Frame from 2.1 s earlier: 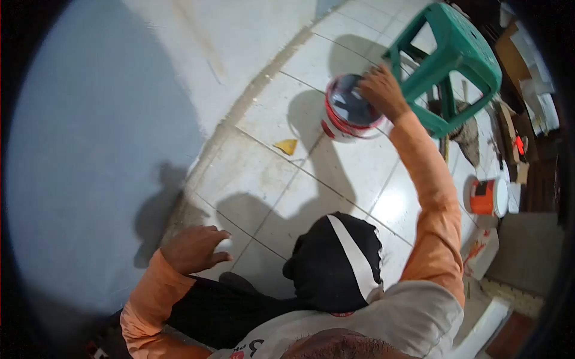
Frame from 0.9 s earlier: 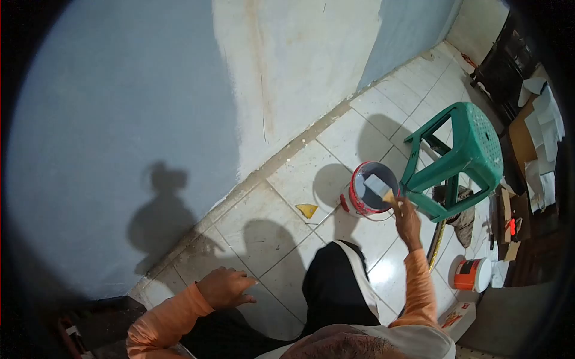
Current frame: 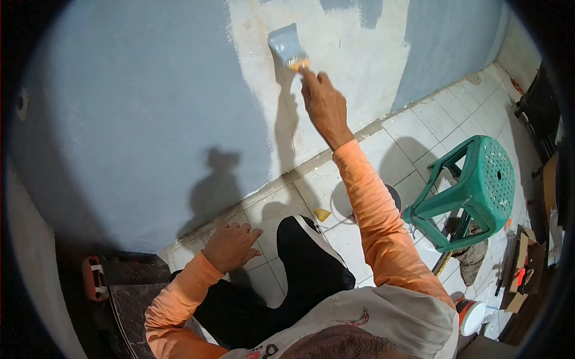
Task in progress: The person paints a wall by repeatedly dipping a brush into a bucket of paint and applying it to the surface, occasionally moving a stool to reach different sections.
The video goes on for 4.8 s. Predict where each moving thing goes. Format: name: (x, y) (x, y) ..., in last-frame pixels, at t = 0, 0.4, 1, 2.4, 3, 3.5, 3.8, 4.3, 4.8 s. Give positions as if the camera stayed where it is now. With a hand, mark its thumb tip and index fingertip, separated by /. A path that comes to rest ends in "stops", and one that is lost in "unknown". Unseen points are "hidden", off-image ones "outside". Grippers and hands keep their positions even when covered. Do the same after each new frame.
paintbrush with wooden handle: (296, 59) (304, 1) hidden (290, 16) outside (309, 23) (312, 38) (326, 17) (325, 10)
left hand: (259, 255)/(259, 233) (275, 249)/(275, 233) (273, 251)/(278, 234) (276, 259)/(281, 242) stops
right hand: (305, 84)/(304, 71) (298, 4)/outside (263, 12)/(268, 0) (305, 26)/(307, 16) (311, 9)/(319, 0) outside (323, 47)/(329, 42) (335, 24)/(343, 20) (335, 23)/(341, 17)

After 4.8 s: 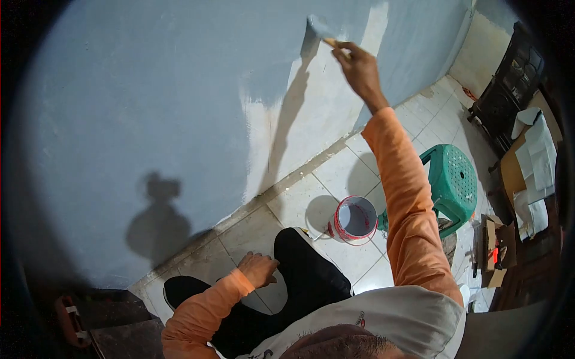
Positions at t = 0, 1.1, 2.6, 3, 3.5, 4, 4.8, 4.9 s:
paintbrush with wooden handle: (328, 39) (246, 29) (261, 126) (268, 120) (277, 111) (308, 195) (350, 216) (353, 216)
right hand: (336, 52)/(339, 46) (266, 38)/(266, 35) (269, 142)/(270, 136) (281, 68)/(285, 61) (290, 118)/(294, 119) (315, 206)/(316, 194) (357, 218)/(355, 215) (360, 218)/(357, 214)

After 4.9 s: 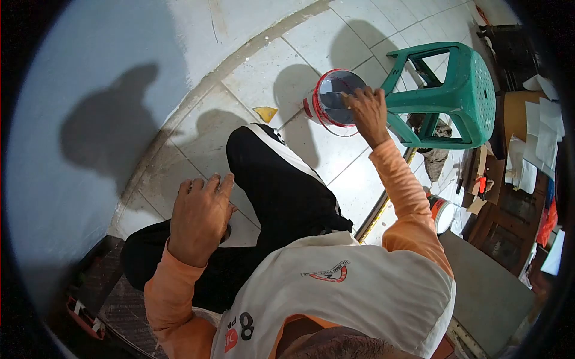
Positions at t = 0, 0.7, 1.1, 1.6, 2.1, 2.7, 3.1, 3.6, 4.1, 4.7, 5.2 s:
paintbrush with wooden handle: (341, 99) (419, 100) (442, 108) (429, 108) (351, 98) (334, 111) (224, 17) outside (232, 46) (224, 33) (198, 21)
left hand: (231, 207)/(228, 176) (229, 204)/(227, 173) (229, 201)/(226, 171) (224, 201)/(220, 172) (222, 206)/(218, 177) (229, 212)/(223, 179) (229, 235)/(227, 199) (226, 224)/(231, 201) (219, 245)/(225, 226) (216, 248)/(221, 229) (214, 250)/(218, 229)
right hand: (351, 103)/(347, 96) (431, 129)/(434, 111) (452, 138)/(458, 122) (439, 137)/(444, 123) (368, 110)/(364, 100) (337, 127)/(333, 120) (237, 42)/(234, 24) outside (242, 55)/(240, 46) (235, 46)/(231, 34) (210, 44)/(209, 31)

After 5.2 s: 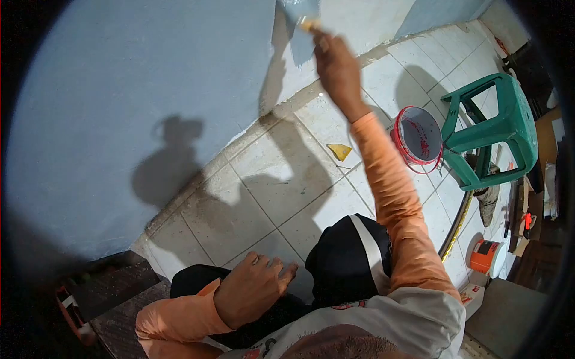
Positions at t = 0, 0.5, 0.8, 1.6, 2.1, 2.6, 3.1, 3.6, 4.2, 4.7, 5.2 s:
paintbrush with wooden handle: (307, 22) (329, 10) (286, 87) (299, 87) (303, 54) (307, 74) (324, 10) (322, 53) (319, 87) (324, 45) (321, 81)
right hand: (316, 48)/(317, 35) (315, 3)/outside (294, 104)/(291, 92) (308, 99)/(305, 87) (314, 62)/(312, 58) (316, 77)/(314, 73) (343, 21)/(339, 12) unknown

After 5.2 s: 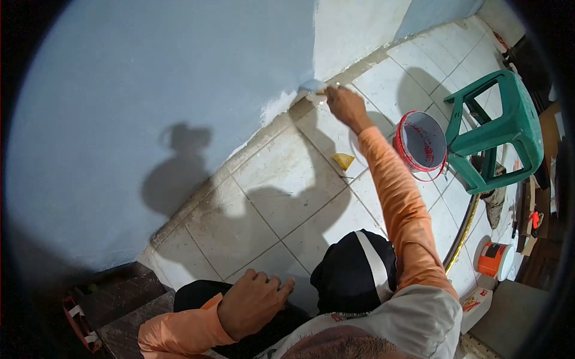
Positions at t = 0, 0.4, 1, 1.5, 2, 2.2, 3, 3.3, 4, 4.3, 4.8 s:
paintbrush with wooden handle: (320, 90) (348, 115) (399, 168) (425, 133) (432, 149) (424, 156) (424, 149) (426, 155) (450, 153) (333, 137) (315, 98)

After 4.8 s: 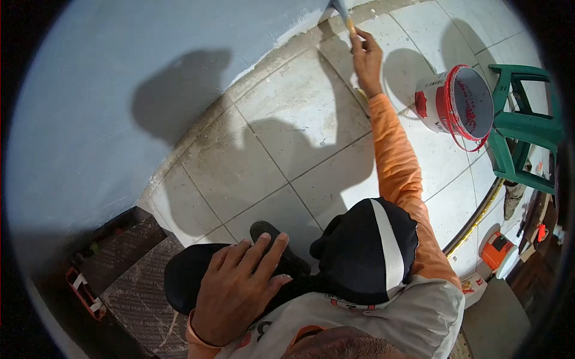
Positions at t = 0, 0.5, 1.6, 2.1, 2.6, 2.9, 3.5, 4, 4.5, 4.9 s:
paintbrush with wooden handle: (347, 20) (353, 21) (359, 14) (272, 92) (228, 90) (226, 93) (219, 103) (245, 79) (246, 77) (237, 83)
left hand: (288, 279)/(281, 239) (295, 266)/(294, 224) (291, 275)/(293, 239) (295, 308)/(302, 283) (269, 333)/(274, 310) (262, 335)/(269, 311) (260, 325)/(268, 309) (260, 325)/(267, 307) (267, 328)/(272, 305) (271, 328)/(273, 304)
right hand: (343, 37)/(342, 33) (354, 33)/(352, 31) (358, 26)/(355, 20) (293, 105)/(288, 91) (242, 95)/(235, 92) (244, 96)/(236, 96) (240, 103)/(231, 102) (265, 82)/(253, 82) (267, 81)/(256, 80) (262, 86)/(252, 85)

